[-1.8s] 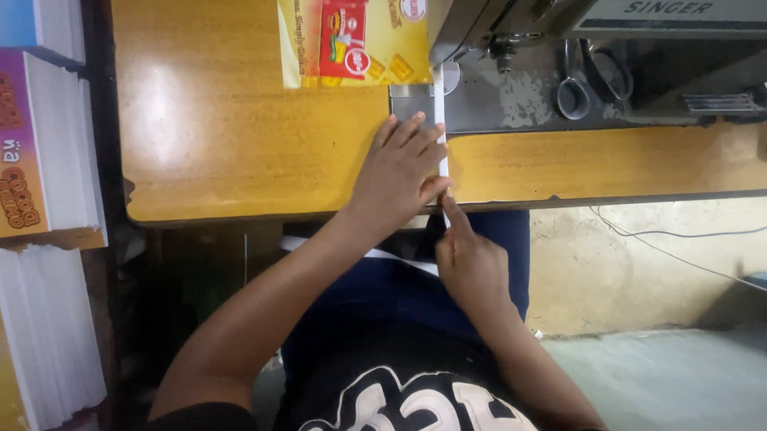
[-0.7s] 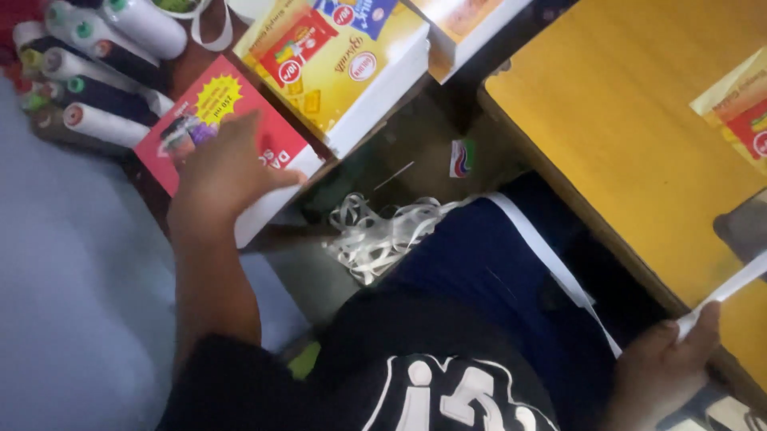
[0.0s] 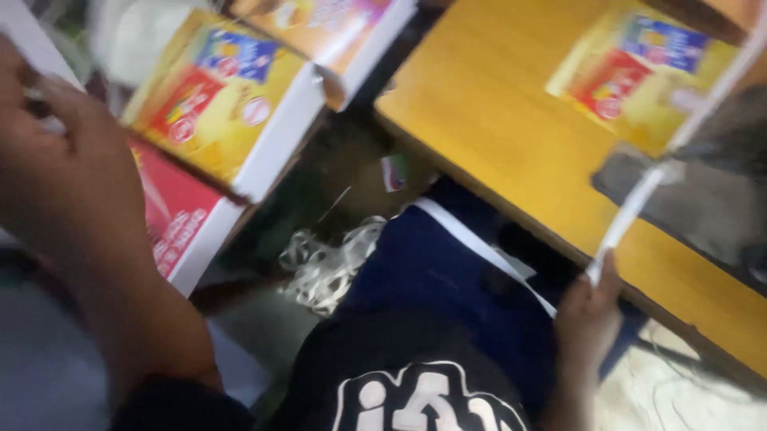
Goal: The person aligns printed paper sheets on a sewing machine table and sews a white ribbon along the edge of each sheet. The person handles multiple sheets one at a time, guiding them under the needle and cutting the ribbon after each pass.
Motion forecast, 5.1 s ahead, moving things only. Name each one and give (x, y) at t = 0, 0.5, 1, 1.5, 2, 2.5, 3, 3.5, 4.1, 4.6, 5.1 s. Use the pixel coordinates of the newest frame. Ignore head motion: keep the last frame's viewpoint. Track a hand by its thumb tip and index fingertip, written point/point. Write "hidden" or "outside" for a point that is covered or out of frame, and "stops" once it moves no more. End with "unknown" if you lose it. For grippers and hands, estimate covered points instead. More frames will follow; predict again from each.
red soy sauce advert sheet: (36, 48) (531, 167) (553, 177) (556, 189) (560, 182) (561, 182) (560, 182) (564, 177) (581, 156) stops
white ribbon: (609, 245) (606, 259) (614, 250) (606, 256) (607, 258) (606, 258) (607, 254) (607, 246) (621, 230) (611, 239) (607, 241)
left hand: (79, 97)/(92, 100) (634, 198)/(623, 205) (581, 247)/(605, 213) (591, 249)/(613, 219) (595, 246)/(611, 221) (605, 226)/(633, 214) (602, 220)/(650, 209) (618, 247)/(629, 216) (646, 221)/(648, 189) (629, 229)/(640, 205) (609, 258)/(619, 228)
right hand: (590, 280)/(614, 254) (597, 276)/(620, 247) (600, 276)/(622, 250) (596, 275)/(614, 252) (608, 280)/(615, 256) (589, 278)/(609, 255) (586, 279)/(605, 258) (589, 276)/(603, 252) (600, 265)/(614, 238) (584, 282)/(600, 258) (573, 291)/(588, 261)

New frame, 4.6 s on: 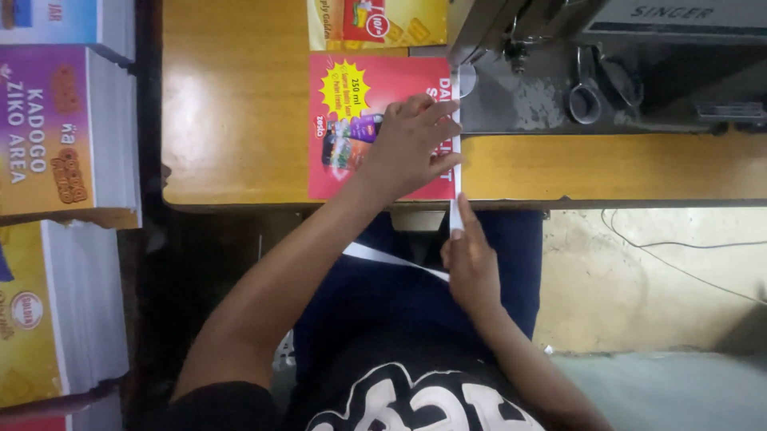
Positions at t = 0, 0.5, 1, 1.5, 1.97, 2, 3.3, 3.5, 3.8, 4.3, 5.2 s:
red soy sauce advert sheet: (382, 126) (379, 128) (378, 125) (380, 112) (380, 73) (380, 74) (372, 48) (375, 63) (376, 77) outside outside
white ribbon: (457, 180) (455, 184) (455, 178) (455, 167) (456, 144) (455, 144) (457, 153) (455, 174) (456, 185) (455, 189) (455, 152)
left hand: (464, 162)/(459, 133) (465, 199)/(458, 163) (456, 190)/(456, 165) (462, 184)/(456, 153) (448, 166)/(455, 154) (447, 163)/(454, 154) (454, 138)/(461, 123) (461, 133)/(462, 124) (466, 153)/(460, 129) (470, 207)/(459, 170) (465, 170)/(460, 132)
right hand: (459, 234)/(461, 199) (457, 245)/(452, 210) (456, 247)/(457, 204) (459, 232)/(455, 192) (461, 197)/(456, 166) (459, 195)/(455, 164) (462, 194)/(459, 159) (464, 227)/(459, 190) (463, 245)/(462, 205) (459, 247)/(454, 219) (457, 220)/(460, 181)

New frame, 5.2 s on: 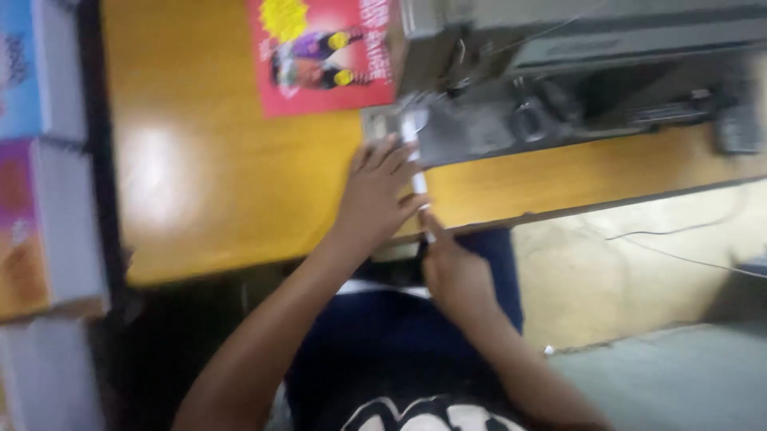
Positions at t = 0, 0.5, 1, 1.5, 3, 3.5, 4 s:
white ribbon: (419, 186) (425, 194) (429, 213) (423, 202) (416, 176) (416, 159) (424, 189)
left hand: (432, 202)/(421, 166) (426, 194)/(422, 167) (443, 231)/(428, 202) (441, 215)/(424, 189) (410, 198)/(421, 188) (405, 170)/(415, 162) (421, 168)/(417, 159)
right hand: (432, 250)/(429, 213) (435, 261)/(435, 221) (442, 285)/(436, 245) (437, 271)/(428, 237) (428, 227)/(422, 196) (423, 203)/(420, 171) (433, 248)/(429, 210)

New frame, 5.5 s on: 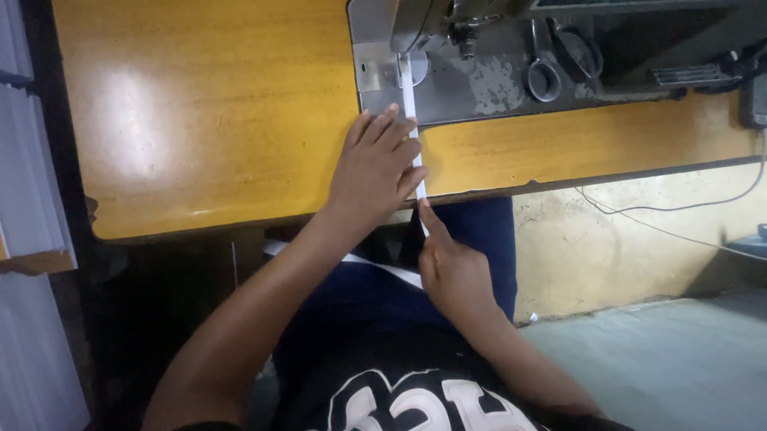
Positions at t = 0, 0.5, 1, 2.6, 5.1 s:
white ribbon: (418, 168) (417, 152) (416, 140) (410, 104) (413, 102)
left hand: (428, 166)/(418, 149) (414, 175)/(420, 161) (407, 149)/(418, 134) outside outside
right hand: (431, 245)/(421, 202) (428, 219)/(421, 182) (425, 192)/(416, 157) (554, 77)/(570, 78) unknown

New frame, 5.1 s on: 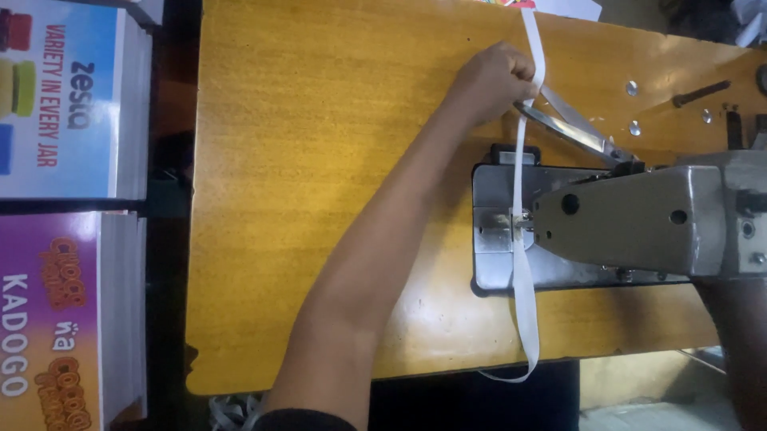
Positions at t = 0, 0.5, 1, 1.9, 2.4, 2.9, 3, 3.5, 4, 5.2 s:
white ribbon: (523, 269) (521, 270) (519, 267) (531, 325) (524, 357) (548, 400) (546, 402) (534, 412) (555, 398) (519, 334)
left hand: (531, 92)/(507, 91) (529, 93)/(520, 100) (534, 73)/(527, 77) (527, 298)/(499, 303) (474, 406)/(455, 379) outside outside outside/(524, 423) outside (275, 356)/(273, 350)

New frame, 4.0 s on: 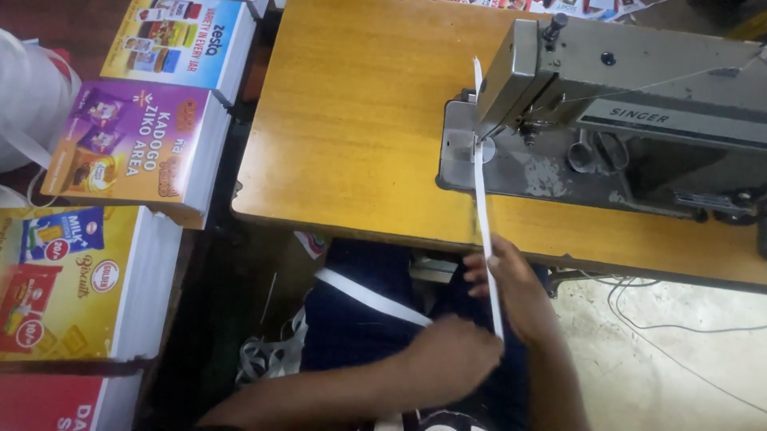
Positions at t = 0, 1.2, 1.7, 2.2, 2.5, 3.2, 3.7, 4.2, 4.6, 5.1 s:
white ribbon: (488, 245) (474, 218) (476, 215) (477, 213) (477, 211) (478, 241) (482, 242) (478, 228) stops
red and white sachet advert sheet: hidden hidden outside outside outside (415, 205) (419, 196) (419, 194) (417, 196) (418, 180)
left hand: (486, 349)/(476, 356) (285, 148)/(286, 163) outside outside outside (478, 254)/(466, 249) (470, 241)/(467, 226) (467, 211)/(487, 184) (484, 221)/(479, 194) (488, 206)/(481, 180)
right hand: (489, 259)/(482, 243) (469, 259)/(478, 228) unknown

